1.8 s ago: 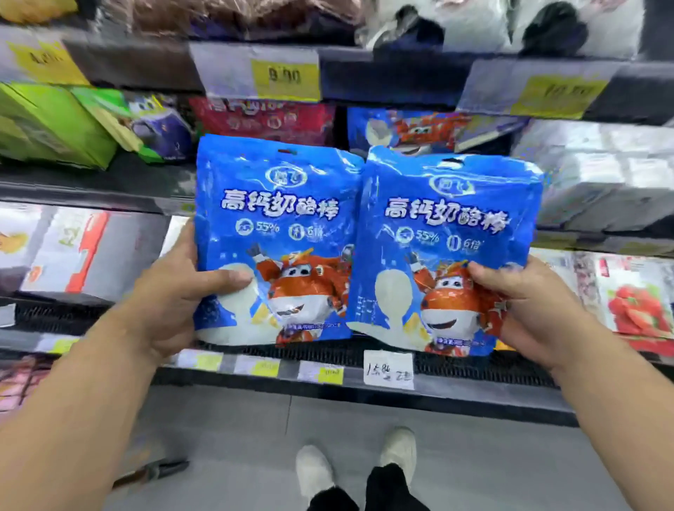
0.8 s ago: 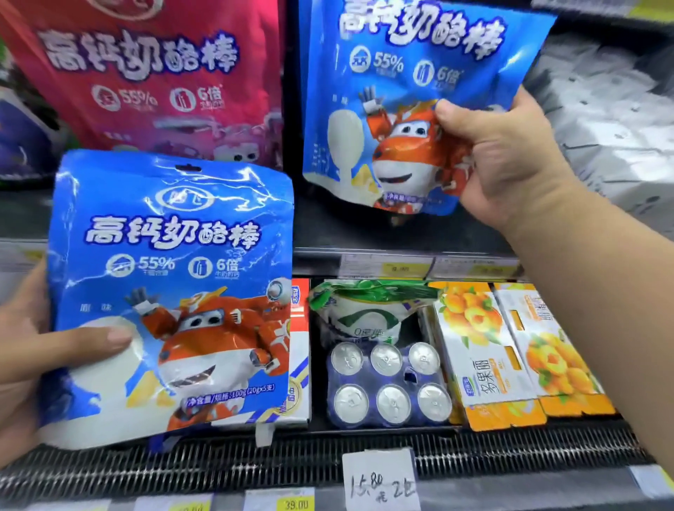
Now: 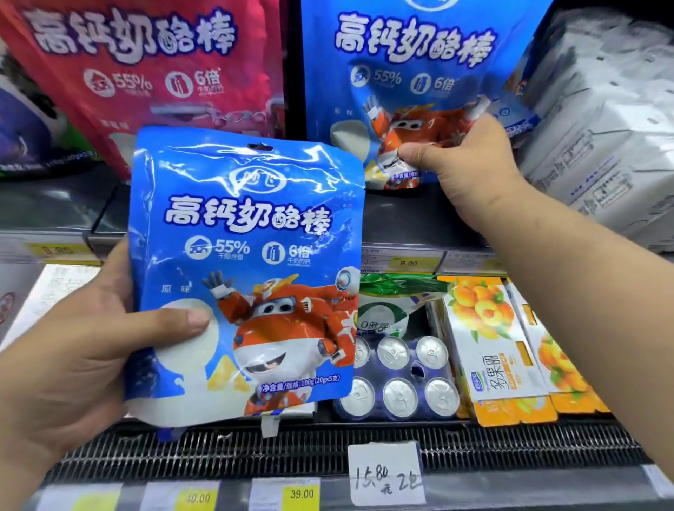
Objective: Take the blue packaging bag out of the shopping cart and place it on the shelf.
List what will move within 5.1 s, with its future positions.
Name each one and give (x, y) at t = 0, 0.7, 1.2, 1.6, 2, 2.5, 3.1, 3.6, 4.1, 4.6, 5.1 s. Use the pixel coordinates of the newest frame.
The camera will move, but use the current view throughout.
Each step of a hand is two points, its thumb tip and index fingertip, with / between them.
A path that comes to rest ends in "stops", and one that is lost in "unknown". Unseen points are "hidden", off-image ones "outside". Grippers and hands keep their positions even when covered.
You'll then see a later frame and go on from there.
blue cheese stick bag: (413, 76) (296, 63) stops
blue cheese stick bag: (245, 274) (367, 218) (404, 134) (420, 121) (416, 109) (410, 96) (422, 93) (417, 93) stops
pink cheese stick bag with cartoon plane: (153, 74) (153, 74) (153, 74) (153, 74) (153, 74) (153, 74) (153, 74) (153, 74) (153, 74) (164, 74) (199, 71)
left hand: (208, 329)/(214, 225) (318, 285)/(320, 176) (363, 183)/(336, 111) (387, 213)/(328, 130) (374, 189)/(327, 104) (368, 164)/(319, 81) (382, 132)/(346, 30) (391, 148)/(347, 66) (271, 169)/(238, 130) (174, 155)/(101, 68) (205, 143)/(144, 47)
right hand: (399, 157)/(420, 119) (400, 299)/(404, 226) (446, 198)/(463, 127) (456, 182)/(491, 147) (454, 151)/(472, 129) (444, 131)/(456, 123) (467, 121)/(545, 46) (452, 149)/(518, 69) (312, 184)/(346, 113) (207, 153)/(249, 45) (231, 149)/(280, 51)

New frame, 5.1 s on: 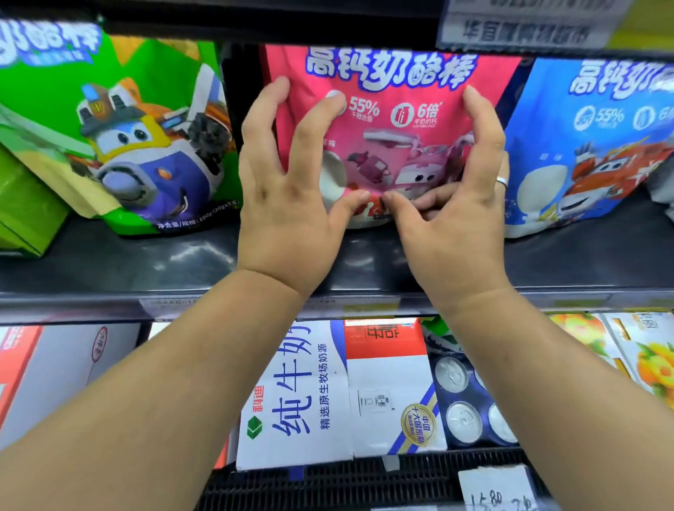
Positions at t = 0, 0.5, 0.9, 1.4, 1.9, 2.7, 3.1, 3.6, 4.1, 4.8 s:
pink cheese stick bag with cartoon plane: (384, 126) (383, 124) (379, 130) (363, 140) stops
green cheese stick bag with cartoon plane: (126, 126) (126, 126) (126, 126) (126, 126) (137, 121) (158, 113) (153, 108) (159, 155) stops
left hand: (360, 191)/(328, 104) (346, 204)/(321, 96) (341, 221)/(303, 116) (195, 211)/(142, 153) (165, 193)/(68, 91) (202, 191)/(100, 109) (201, 186)/(99, 110) (411, 232)/(362, 177) (387, 195)/(347, 143) (389, 333)/(336, 224)
right hand: (390, 197)/(463, 100) (395, 195)/(466, 104) (385, 221)/(442, 146) (228, 238)/(249, 175) (175, 205)/(197, 118) (316, 210)/(334, 194) (313, 203)/(326, 192) (542, 219)/(572, 194) (509, 200)/(524, 191) (506, 313)/(530, 242)

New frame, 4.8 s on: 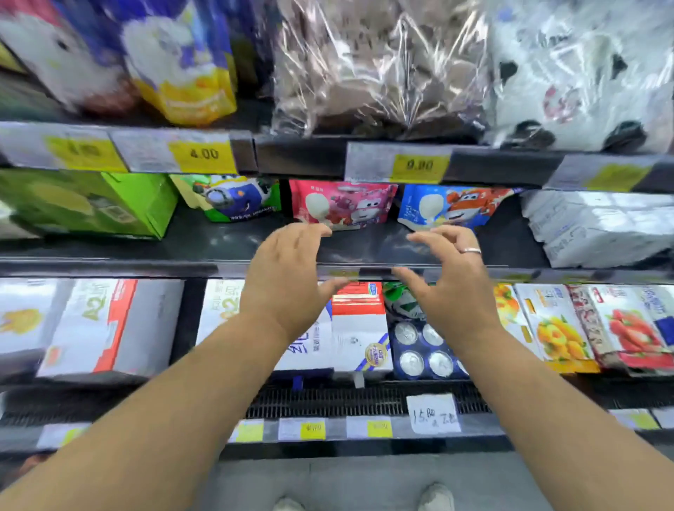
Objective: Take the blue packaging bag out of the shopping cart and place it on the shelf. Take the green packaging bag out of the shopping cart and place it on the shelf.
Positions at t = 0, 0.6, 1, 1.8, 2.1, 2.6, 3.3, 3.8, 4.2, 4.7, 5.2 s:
left hand: (344, 273)/(323, 226) (197, 268)/(59, 35) unknown
right hand: (395, 266)/(407, 236) (403, 269)/(451, 80) unknown

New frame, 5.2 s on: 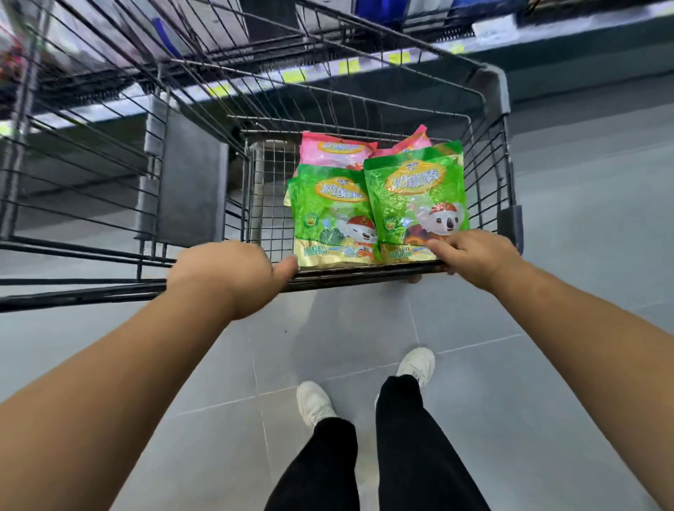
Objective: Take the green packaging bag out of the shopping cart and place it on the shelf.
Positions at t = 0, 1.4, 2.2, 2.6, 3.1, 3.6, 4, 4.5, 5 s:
black wire shopping cart: (284, 174) (628, 88) outside outside outside outside outside outside outside
left hand: (295, 254)/(250, 283) outside outside outside outside outside outside outside outside
right hand: (431, 242)/(436, 259) outside outside outside outside outside outside outside outside

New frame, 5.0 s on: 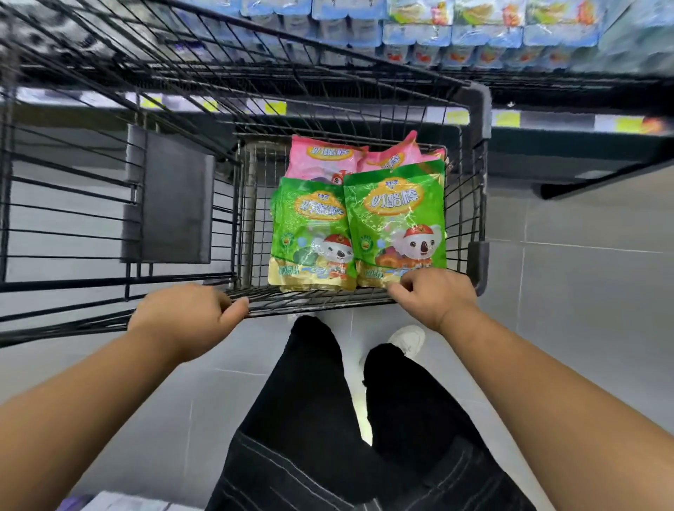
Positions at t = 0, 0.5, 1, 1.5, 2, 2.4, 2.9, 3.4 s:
black wire shopping cart: (258, 190) (289, 189) (306, 200) stops
green koala cheese stick bag: (397, 221) (397, 221) (429, 223) (422, 231) (467, 177) outside outside outside
green koala cheese stick bag: (313, 234) (313, 234) (343, 246) (338, 256) (330, 206) (353, 88) outside outside
left hand: (248, 290)/(230, 309) (288, 294)/(269, 296) (349, 230)/(302, 209) (342, 261)/(326, 241) (333, 217)/(321, 179) (393, 47)/outside outside outside
right hand: (391, 280)/(410, 297) (428, 284)/(445, 294) (428, 237)/(484, 198) (427, 254)/(441, 235) (468, 210)/(480, 180) (620, 57)/(644, 8) outside outside

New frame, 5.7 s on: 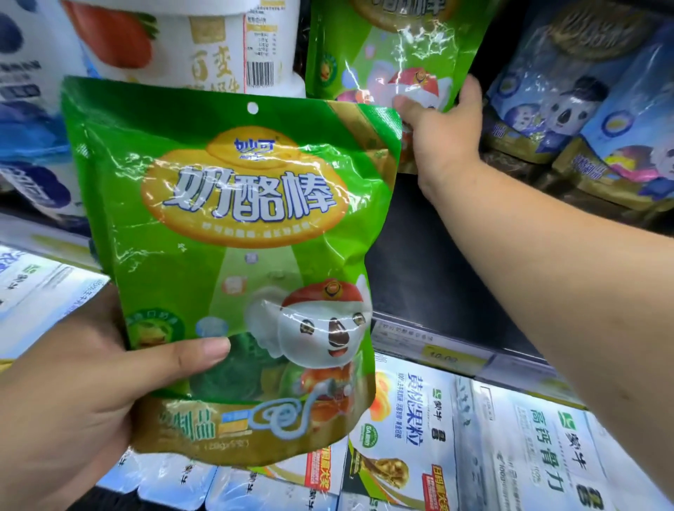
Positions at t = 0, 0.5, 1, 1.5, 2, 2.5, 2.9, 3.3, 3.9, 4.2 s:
green koala cheese stick bag: (398, 63) (396, 34) (396, 34) hidden hidden hidden hidden hidden hidden hidden
green koala cheese stick bag: hidden (270, 242) (386, 215) (410, 126) (403, 99) (401, 111) (387, 84) (387, 84) hidden hidden
right hand: (391, 113)/(427, 89) (471, 145)/(395, 167) (426, 313)/(419, 253) (420, 179)/(450, 137) (412, 150)/(449, 128) (408, 162)/(456, 132) (388, 331)/(486, 230) unknown

